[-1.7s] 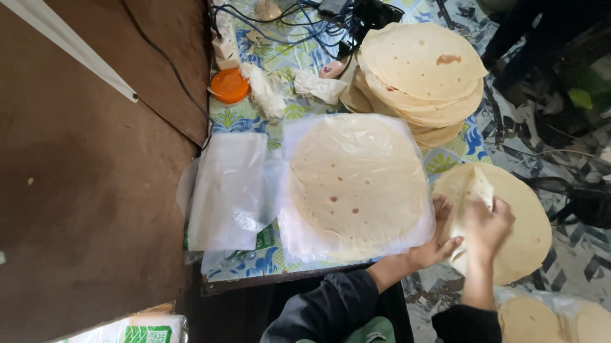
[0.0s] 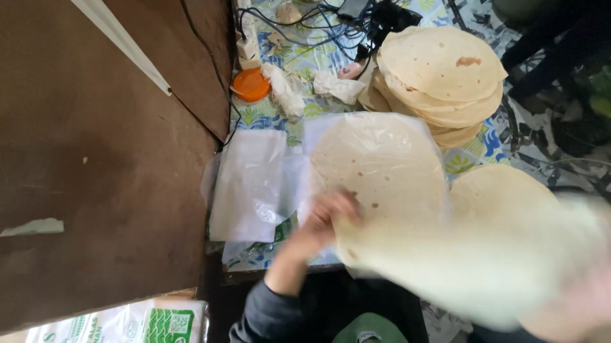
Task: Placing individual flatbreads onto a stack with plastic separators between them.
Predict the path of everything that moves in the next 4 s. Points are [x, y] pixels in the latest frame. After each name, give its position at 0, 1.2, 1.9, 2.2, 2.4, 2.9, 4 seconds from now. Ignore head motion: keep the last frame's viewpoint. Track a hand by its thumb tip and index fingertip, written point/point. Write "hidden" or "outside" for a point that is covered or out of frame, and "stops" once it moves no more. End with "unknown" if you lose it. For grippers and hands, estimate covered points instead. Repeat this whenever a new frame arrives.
round flatbread with brown spots: [468, 267] [387, 176] [385, 175] [382, 178] stops
clear plastic sheet: [252, 187] [252, 187] [252, 187] [252, 187] [253, 186] [265, 178] [422, 171]
left hand: [356, 229]/[354, 220] [321, 162]/[320, 168] [318, 161]/[312, 164] [314, 167]/[307, 172] [285, 182]/[278, 181] [260, 191]/[257, 180] [340, 197]/[323, 162]
right hand: [543, 181]/[542, 182] [436, 165]/[443, 147] [429, 173]/[444, 148] [422, 174]/[448, 153] [455, 174]/[464, 168] [469, 180]/[474, 168] [458, 247]/[412, 180]

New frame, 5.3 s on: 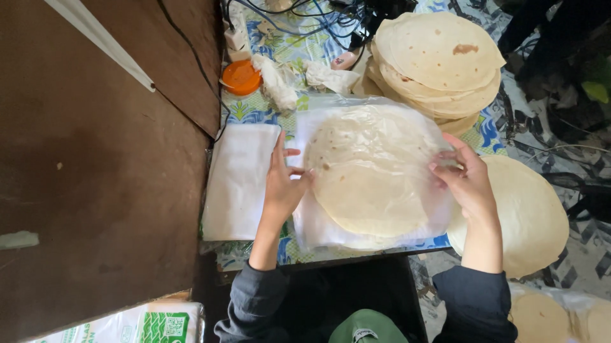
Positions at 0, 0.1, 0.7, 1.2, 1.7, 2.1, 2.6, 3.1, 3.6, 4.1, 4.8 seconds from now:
round flatbread with one brown spot: [514, 216] [514, 216] [514, 216] [514, 216] [514, 216] [514, 216] [514, 216] [514, 216] [514, 216] [514, 216] [501, 215]
left hand: [313, 172]/[280, 134] [311, 170]/[281, 132] [318, 188]/[291, 149] [322, 202]/[300, 165] [317, 213]/[313, 181] [318, 219]/[310, 189] [313, 187]/[292, 157] [319, 209]/[314, 193] [367, 159]/[339, 126] [332, 163]/[293, 141] [404, 199]/[388, 159]
right hand: [432, 166]/[444, 136] [433, 167]/[441, 136] [432, 170]/[442, 134] [437, 180]/[453, 140] [440, 194]/[442, 160] [436, 196]/[440, 162] [438, 185]/[442, 154] [436, 195]/[435, 163] [375, 152]/[390, 125] [447, 190]/[459, 168] [475, 200]/[477, 193]

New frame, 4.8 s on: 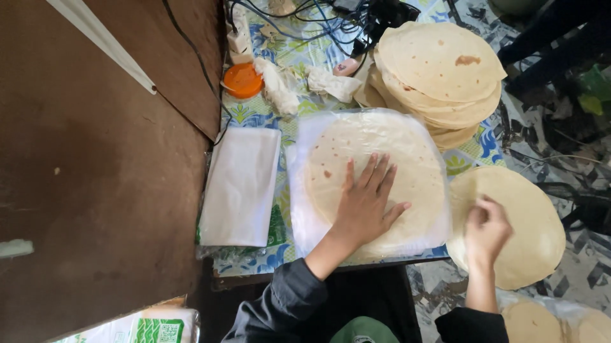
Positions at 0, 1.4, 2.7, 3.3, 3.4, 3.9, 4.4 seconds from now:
round flatbread with one brown spot: [506, 227] [431, 260] [375, 174] stops
left hand: [407, 206]/[391, 167] [356, 240]/[366, 233] [274, 191]/[256, 186] [251, 198]/[228, 191] [251, 197]/[241, 190] [237, 202]/[227, 188] [261, 213]/[239, 199]
right hand: [476, 209]/[478, 201] [562, 179]/[555, 176] [444, 167]/[461, 146] [391, 175]/[391, 155] [374, 184]/[371, 165] [278, 227]/[270, 210] [274, 201]/[267, 183]

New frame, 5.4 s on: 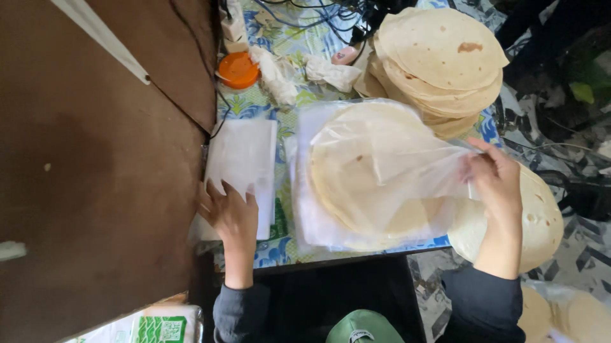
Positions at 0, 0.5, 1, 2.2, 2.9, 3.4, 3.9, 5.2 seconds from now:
clear plastic sheet: [396, 171] [399, 175] [413, 157] [379, 168] stops
left hand: [250, 189]/[224, 182] [322, 161]/[315, 152] [340, 148]/[310, 126] [326, 197]/[305, 180] [374, 152]/[361, 121] [339, 159]/[300, 138] [415, 204]/[400, 159] [412, 207]/[407, 165]
right hand: [470, 157]/[468, 141] [427, 156]/[425, 148] [491, 105]/[481, 111] [451, 188]/[450, 160] [383, 142]/[385, 117] [457, 172]/[463, 162] [458, 187]/[468, 178] [508, 210]/[506, 206]

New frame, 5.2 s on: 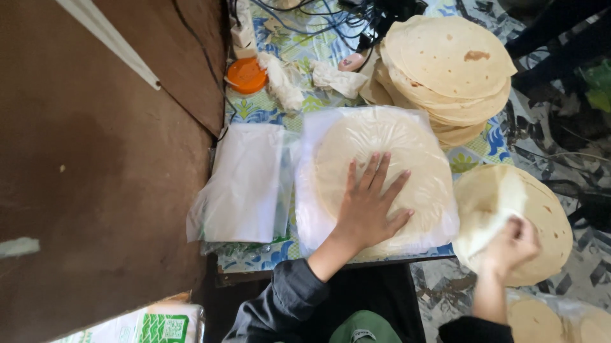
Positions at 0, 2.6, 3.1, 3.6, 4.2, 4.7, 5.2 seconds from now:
round flatbread with small toasted marks: [504, 219] hidden hidden [487, 278] [398, 157] [394, 161] [388, 162]
left hand: [410, 213]/[406, 171] [490, 280]/[490, 241] [533, 274]/[517, 214] [385, 252]/[391, 234] [333, 159]/[330, 163] [337, 168]/[322, 158] [274, 190]/[255, 175]

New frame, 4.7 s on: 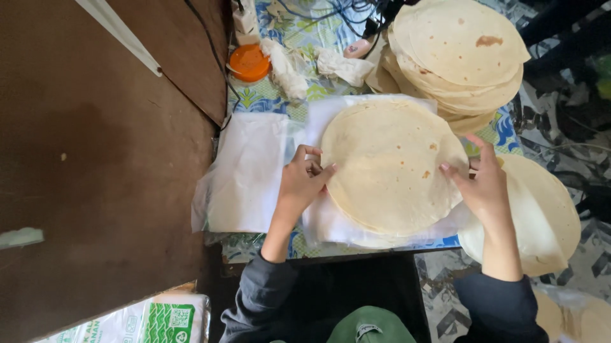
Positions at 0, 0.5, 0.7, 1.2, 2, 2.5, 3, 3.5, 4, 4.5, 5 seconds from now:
clear plastic sheet: [244, 173] [245, 171] [255, 167] [414, 168] [383, 153] [385, 166] stops
left hand: [335, 167]/[320, 157] [271, 188]/[251, 173] [261, 176]/[257, 167] [361, 213]/[347, 163] [339, 131]/[329, 140] [332, 173]/[326, 181] [333, 200]/[330, 210] [337, 218]/[332, 224] [328, 225]/[326, 230] [396, 146]/[380, 124] [360, 157]/[324, 126]
right hand: [443, 169]/[467, 137] [462, 161]/[474, 135] [433, 160]/[432, 142] [398, 186]/[385, 147] [436, 136]/[450, 117] [449, 165]/[455, 142] [447, 195]/[445, 177] [450, 204]/[449, 185] [451, 212]/[449, 189] [411, 134]/[408, 107] [433, 143]/[430, 129]

